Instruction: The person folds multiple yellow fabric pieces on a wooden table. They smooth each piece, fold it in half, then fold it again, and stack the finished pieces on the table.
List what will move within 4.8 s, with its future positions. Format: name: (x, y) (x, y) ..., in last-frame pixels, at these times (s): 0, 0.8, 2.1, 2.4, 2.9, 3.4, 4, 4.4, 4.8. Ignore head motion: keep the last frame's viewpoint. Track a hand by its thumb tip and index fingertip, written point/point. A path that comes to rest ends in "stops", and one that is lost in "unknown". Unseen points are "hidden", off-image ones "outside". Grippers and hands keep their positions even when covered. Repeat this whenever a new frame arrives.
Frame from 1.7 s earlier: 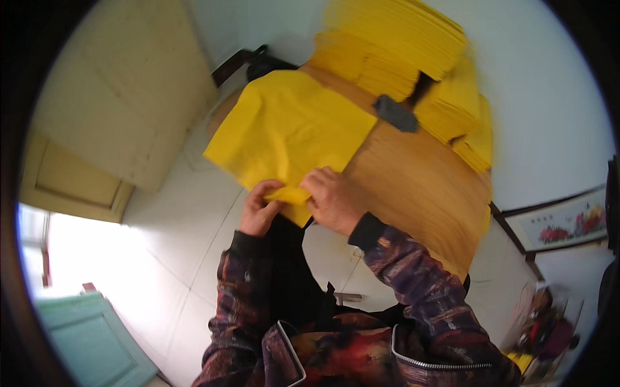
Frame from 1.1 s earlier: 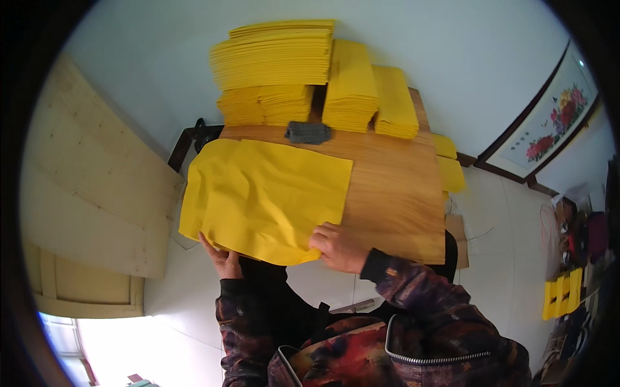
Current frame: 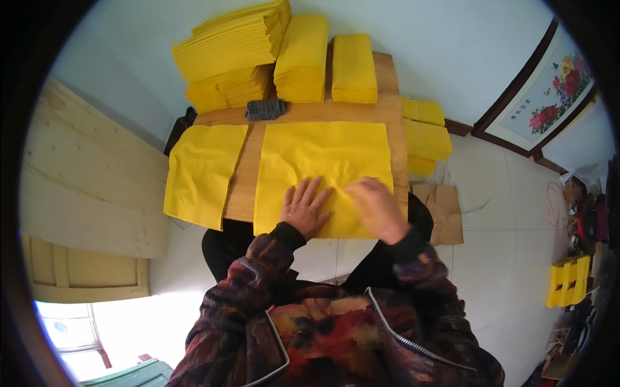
yellow fabric sheet: (325, 176) (328, 175) (328, 173) (325, 174) (329, 175) (328, 181) (327, 184) (325, 191) (315, 193)
left hand: (328, 214)/(328, 188) (301, 175)/(290, 152) (307, 222)/(311, 213) (333, 230)/(324, 212) (323, 229)/(324, 211) (323, 232)/(323, 216) (321, 225)/(322, 211) (313, 227)/(314, 213) (312, 229)/(313, 212)
right hand: (363, 201)/(354, 191) (355, 162)/(368, 141) (352, 226)/(350, 224) (347, 216)/(349, 216) (331, 231)/(338, 216) (334, 233)/(339, 219) (339, 234)/(340, 218) (337, 235)/(342, 219) (339, 230)/(338, 223)

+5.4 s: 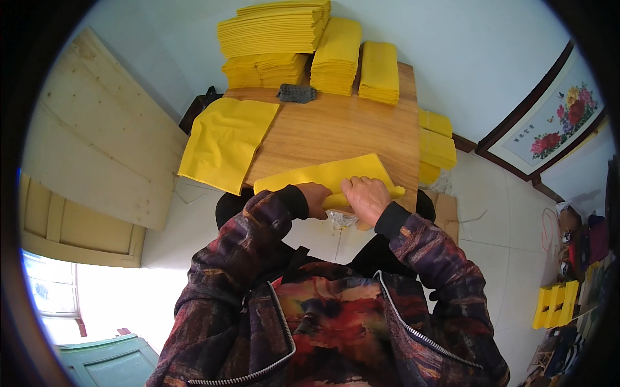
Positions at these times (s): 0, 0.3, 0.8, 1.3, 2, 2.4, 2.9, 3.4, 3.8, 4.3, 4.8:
yellow fabric sheet: (327, 180) (328, 183) (333, 196) (327, 209) (320, 218) (314, 216) (322, 207) (341, 195) (342, 191) (344, 172) (350, 157)
left hand: (323, 211)/(323, 201) (323, 210)/(324, 199) (320, 216)/(321, 204) (311, 219)/(321, 204) (314, 224)/(319, 209) (325, 208)/(322, 198) (313, 212)/(318, 201) (327, 198)/(339, 192) (330, 203)/(345, 199) (346, 189)/(355, 180) (357, 202)/(364, 192)
right hand: (346, 211)/(354, 191) (341, 220)/(350, 202) (346, 218)/(350, 198) (342, 228)/(334, 202) (341, 230)/(327, 222) (345, 228)/(335, 222) (342, 223)/(346, 207) (355, 184)/(347, 181) (345, 201)/(334, 198) (360, 179)/(361, 176) (364, 139)/(365, 135)

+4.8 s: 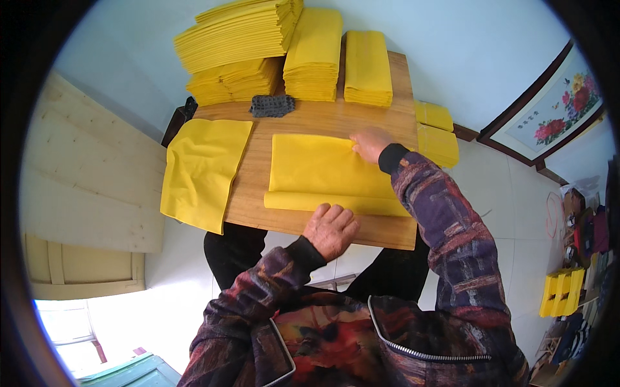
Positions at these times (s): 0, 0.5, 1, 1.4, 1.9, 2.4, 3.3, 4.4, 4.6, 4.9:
left hand: (350, 231)/(356, 221) (357, 251)/(359, 215) (352, 262)/(365, 221) (352, 255)/(367, 218) (300, 210)/(291, 178) (269, 182)/(266, 165) (272, 181)/(266, 163) unknown
right hand: (355, 150)/(355, 144) (357, 123)/(360, 120) (358, 120)/(359, 115) (359, 119)/(359, 107) (382, 187)/(386, 172) (418, 193)/(422, 181) (407, 193)/(412, 177) (360, 184)/(371, 158) (372, 192)/(380, 167) (383, 198)/(390, 174)

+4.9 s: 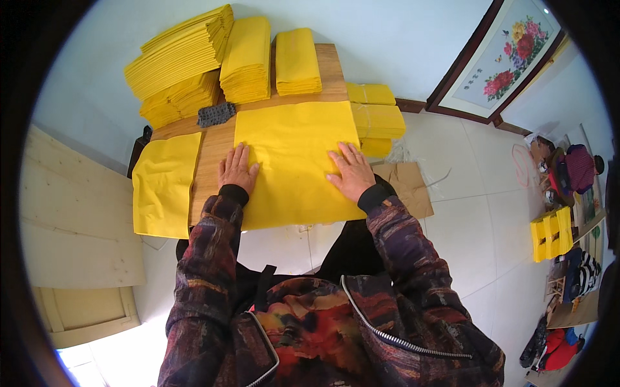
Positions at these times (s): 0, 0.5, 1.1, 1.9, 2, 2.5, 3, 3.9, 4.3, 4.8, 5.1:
left hand: (256, 166)/(246, 147) (269, 207)/(265, 177) (241, 223)/(250, 202) (234, 210)/(238, 200) (236, 204)/(239, 195) (234, 190)/(236, 185) (232, 174)/(233, 167) (231, 176)/(226, 180) (231, 176)/(225, 178) stops
right hand: (331, 176)/(334, 152) (347, 192)/(348, 172) (350, 207)/(350, 181) (375, 185)/(354, 175) (371, 187)/(356, 176) (360, 185)/(355, 176) (356, 168)/(365, 174) (353, 159)/(359, 162) (353, 160)/(359, 162) (351, 151)/(357, 154) (350, 151)/(359, 151)

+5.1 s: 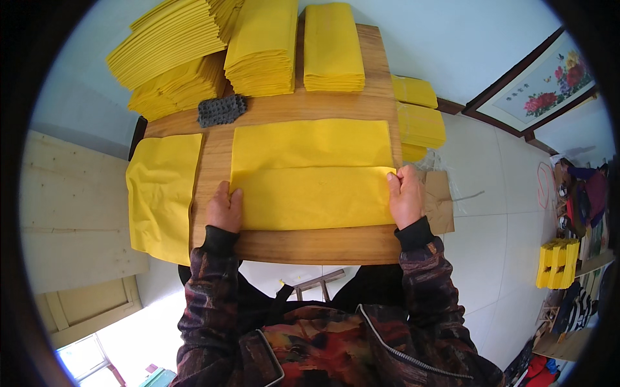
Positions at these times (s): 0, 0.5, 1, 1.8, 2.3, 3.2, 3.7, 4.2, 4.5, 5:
left hand: (238, 189)/(231, 186) (240, 190)/(234, 186) (239, 189)/(233, 185) (239, 186)/(235, 183) (238, 186)/(234, 184) (241, 182)/(235, 187) (240, 182)/(232, 186) (241, 177)/(232, 181) (245, 176)/(237, 175) (256, 178)/(250, 159)
right hand: (389, 175)/(399, 176) (388, 173)/(399, 172) (389, 171)/(400, 172) (386, 166)/(399, 165) (384, 167)/(396, 167) (386, 165)/(398, 165) (382, 164)/(396, 165) (382, 160)/(392, 159) (365, 174)/(386, 166) (353, 182)/(380, 169)

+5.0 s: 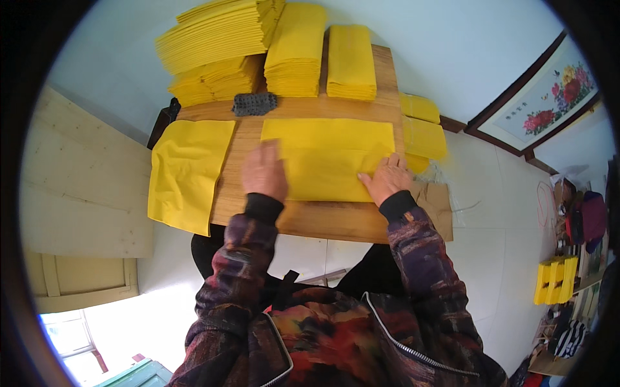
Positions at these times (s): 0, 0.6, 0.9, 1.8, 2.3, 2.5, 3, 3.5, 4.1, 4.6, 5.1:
left hand: (280, 162)/(276, 145) (298, 181)/(288, 155) (296, 182)/(287, 156) (298, 184)/(289, 157) (271, 173)/(270, 150) (277, 171)/(276, 149) (271, 173)/(270, 156) (271, 173)/(269, 155) (271, 171)/(273, 151) (313, 177)/(314, 150) (313, 178)/(315, 150)
right hand: (361, 176)/(386, 166) (362, 177)/(386, 168) (308, 187)/(322, 161) (361, 200)/(382, 171) (336, 209)/(340, 180) (330, 206)/(335, 175) (328, 205)/(336, 176) (330, 204)/(337, 177) (395, 192)/(401, 193) (392, 196)/(399, 201) (392, 197)/(398, 204)

